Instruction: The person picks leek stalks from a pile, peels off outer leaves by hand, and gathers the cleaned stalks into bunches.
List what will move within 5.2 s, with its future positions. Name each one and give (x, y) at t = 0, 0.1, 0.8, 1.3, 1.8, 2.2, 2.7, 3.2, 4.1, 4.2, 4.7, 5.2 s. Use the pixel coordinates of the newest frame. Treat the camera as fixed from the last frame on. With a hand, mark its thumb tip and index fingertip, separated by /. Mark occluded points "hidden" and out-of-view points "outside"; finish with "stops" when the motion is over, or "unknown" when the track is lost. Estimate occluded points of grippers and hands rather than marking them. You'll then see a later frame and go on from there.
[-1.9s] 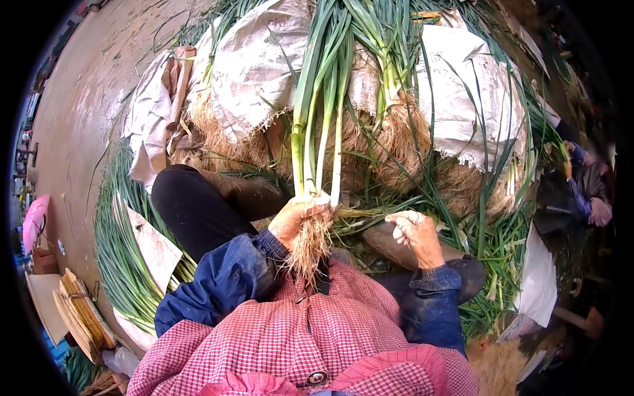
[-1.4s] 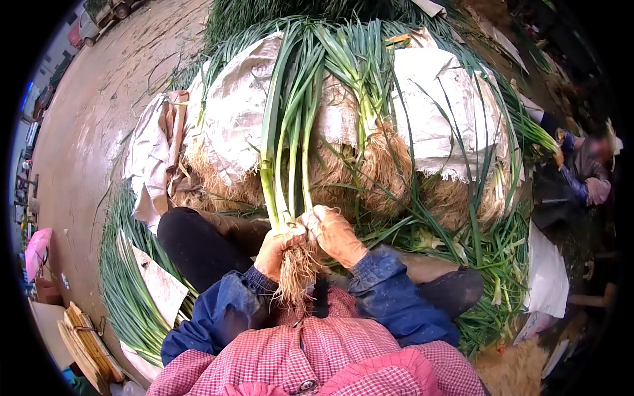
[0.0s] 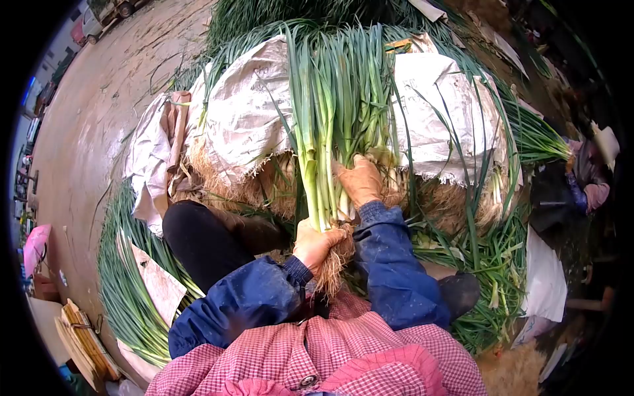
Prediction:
bunch of leeks: (315, 158) (311, 157) (317, 153) (313, 158) (317, 159) (318, 160) (310, 160) (321, 162) (331, 158) (321, 157) (322, 158) (321, 129)
left hand: (345, 234)/(341, 219) (340, 239)/(336, 224) (328, 228)/(326, 217) (313, 232)/(314, 232) (318, 231)/(323, 230) (321, 230)/(330, 225) (317, 228)/(327, 226) (324, 234)/(334, 230) (343, 228)/(345, 227) (332, 226)/(333, 223) (333, 222)/(333, 221) (328, 210)/(329, 212)
right hand: (342, 160)/(358, 161) (343, 171)/(357, 172) (451, 212)/(439, 207) (342, 194)/(339, 190) (337, 186)/(335, 184) (407, 197)/(397, 190) (361, 203)/(350, 200) (364, 160)/(358, 163) (387, 184)/(391, 171) (361, 182)/(362, 174) (366, 208)/(367, 182) (379, 256)/(369, 249)

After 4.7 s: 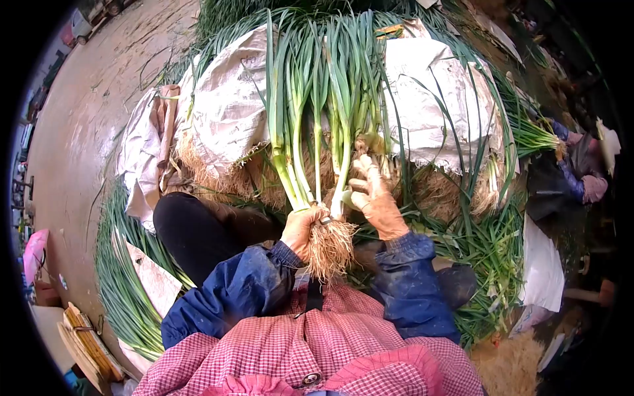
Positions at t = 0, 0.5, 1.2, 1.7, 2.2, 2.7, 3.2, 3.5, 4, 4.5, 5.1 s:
bunch of leeks: (309, 147) (309, 117) (307, 119) (310, 109) (273, 120) (275, 146) (293, 147) (307, 147) stops
left hand: (323, 212)/(323, 211) (317, 200)/(319, 202) (317, 209)/(316, 205) (311, 183)/(326, 180) (296, 202)/(313, 194) (283, 220)/(300, 208) (302, 223)/(319, 211) (296, 237)/(316, 224) (308, 236)/(327, 227) (310, 237)/(327, 229) (319, 231)/(322, 225)
right hand: (356, 197)/(357, 170) (371, 247)/(360, 240) (337, 169)/(323, 186) (336, 166)/(329, 175) (367, 152)/(375, 159) (334, 154)/(350, 151) (348, 177)/(344, 179) (333, 166)/(331, 154) (332, 139)/(325, 140) (341, 172)/(336, 172) (419, 185)/(414, 176)

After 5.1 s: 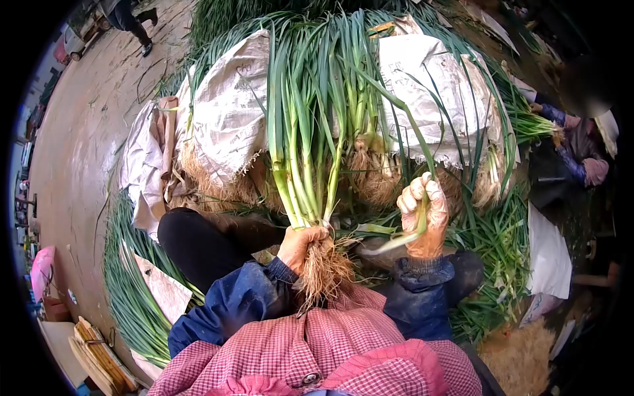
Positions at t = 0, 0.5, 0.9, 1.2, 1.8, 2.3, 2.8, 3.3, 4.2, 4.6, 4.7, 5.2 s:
bunch of leeks: (305, 156) (311, 162) (304, 163) (316, 159) (313, 163) (311, 166) (311, 159) (313, 168) (273, 152) (268, 141) (274, 144) (320, 161)
peeled outer leek leaves: (424, 153) (361, 169) (354, 168) (413, 184) (351, 166) (365, 162) (397, 183) hidden hidden hidden hidden hidden
left hand: (324, 233)/(326, 227) (308, 244)/(329, 235) (298, 242)/(315, 228) (317, 238)/(338, 220) (317, 244)/(330, 231) (303, 239)/(324, 221) (313, 233)/(333, 212) (318, 235)/(338, 223) (263, 220)/(300, 189) (294, 218)/(306, 198) (300, 217)/(316, 200) (343, 233)/(345, 222)
right hand: (419, 183)/(413, 174) (348, 172)/(333, 159) (337, 154)/(326, 138) (409, 219)/(413, 216) (345, 162)/(348, 166) (359, 168)/(352, 168) (400, 206)/(396, 211) (366, 205)/(359, 198) (358, 234)/(361, 232) (359, 125)/(365, 120) (367, 142)/(362, 135) (363, 184)/(368, 185)

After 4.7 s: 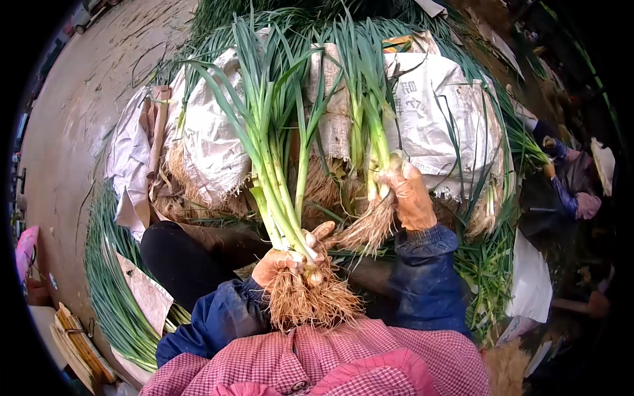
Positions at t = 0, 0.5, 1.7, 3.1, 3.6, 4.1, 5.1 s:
bunch of leeks: (275, 173) (322, 191) (314, 195) (330, 186) (337, 175) (333, 192) (297, 190)
left hand: (300, 260)/(316, 240) (340, 270)/(342, 256) (300, 284)/(323, 260) (305, 291)/(328, 271) (318, 280)/(340, 255) (323, 275)/(342, 269) (284, 294)/(318, 272)
right hand: (375, 176)/(370, 165) (365, 219)/(369, 218) (357, 190)/(354, 183) (373, 215)/(352, 218) (380, 238)/(381, 235) (352, 252)/(348, 249) (384, 93)/(385, 90)

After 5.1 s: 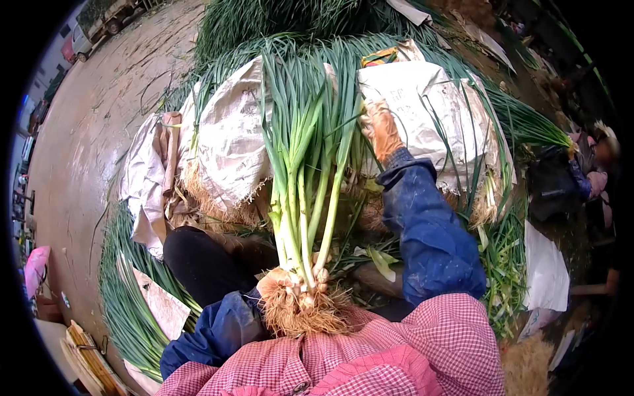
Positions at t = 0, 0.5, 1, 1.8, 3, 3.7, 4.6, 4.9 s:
bunch of leeks: (302, 188) (298, 171) (319, 186) (321, 193) (325, 198) (317, 187) (347, 193) (352, 184)
peeled outer leek leaves: hidden hidden hidden (408, 214) (373, 197) (377, 202) (444, 248) (423, 257)
left hand: (295, 281)/(326, 263) (301, 248)/(328, 226) (327, 256)/(343, 246) (328, 259)/(344, 245) (318, 268)/(342, 253) (301, 254)/(326, 236) (326, 259)/(347, 240) (337, 264)/(349, 243)
right hand: (370, 100)/(373, 98) (375, 162)/(375, 165) (352, 214)/(354, 214) (418, 257)/(414, 254) (351, 203)/(355, 195) (368, 211)/(347, 211) (395, 257)/(419, 224) (371, 259)/(371, 254)

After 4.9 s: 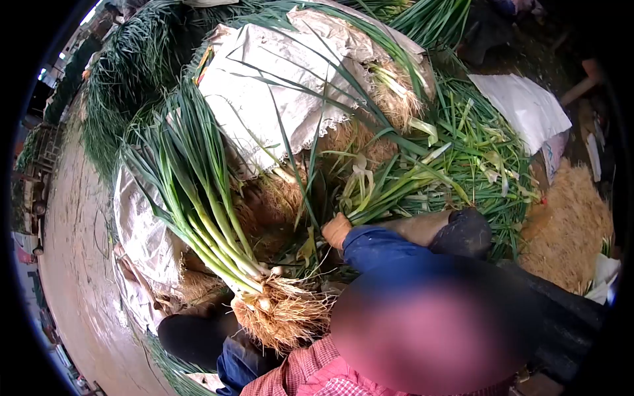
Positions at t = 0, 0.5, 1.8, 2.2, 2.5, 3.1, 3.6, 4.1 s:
bunch of leeks: (210, 218) (207, 240) (209, 242) (184, 272) (179, 279) (223, 250) (227, 243) (193, 293)
peeled outer leek leaves: (381, 193) (443, 148) hidden hidden hidden hidden hidden hidden
left hand: (248, 294)/(255, 263) (247, 292)/(265, 271) (249, 292)/(266, 275) (209, 317)/(229, 275) (191, 323)/(214, 279) (245, 305)/(265, 266) (293, 285)/(284, 274) (217, 335)/(235, 304)
right hand: (333, 234)/(332, 229) (471, 145)/(477, 131) (261, 276)/(257, 283) (313, 318)/(303, 300) (397, 249)/(400, 248) (307, 230)/(284, 243) (250, 262)/(248, 253) (258, 283)/(257, 269)

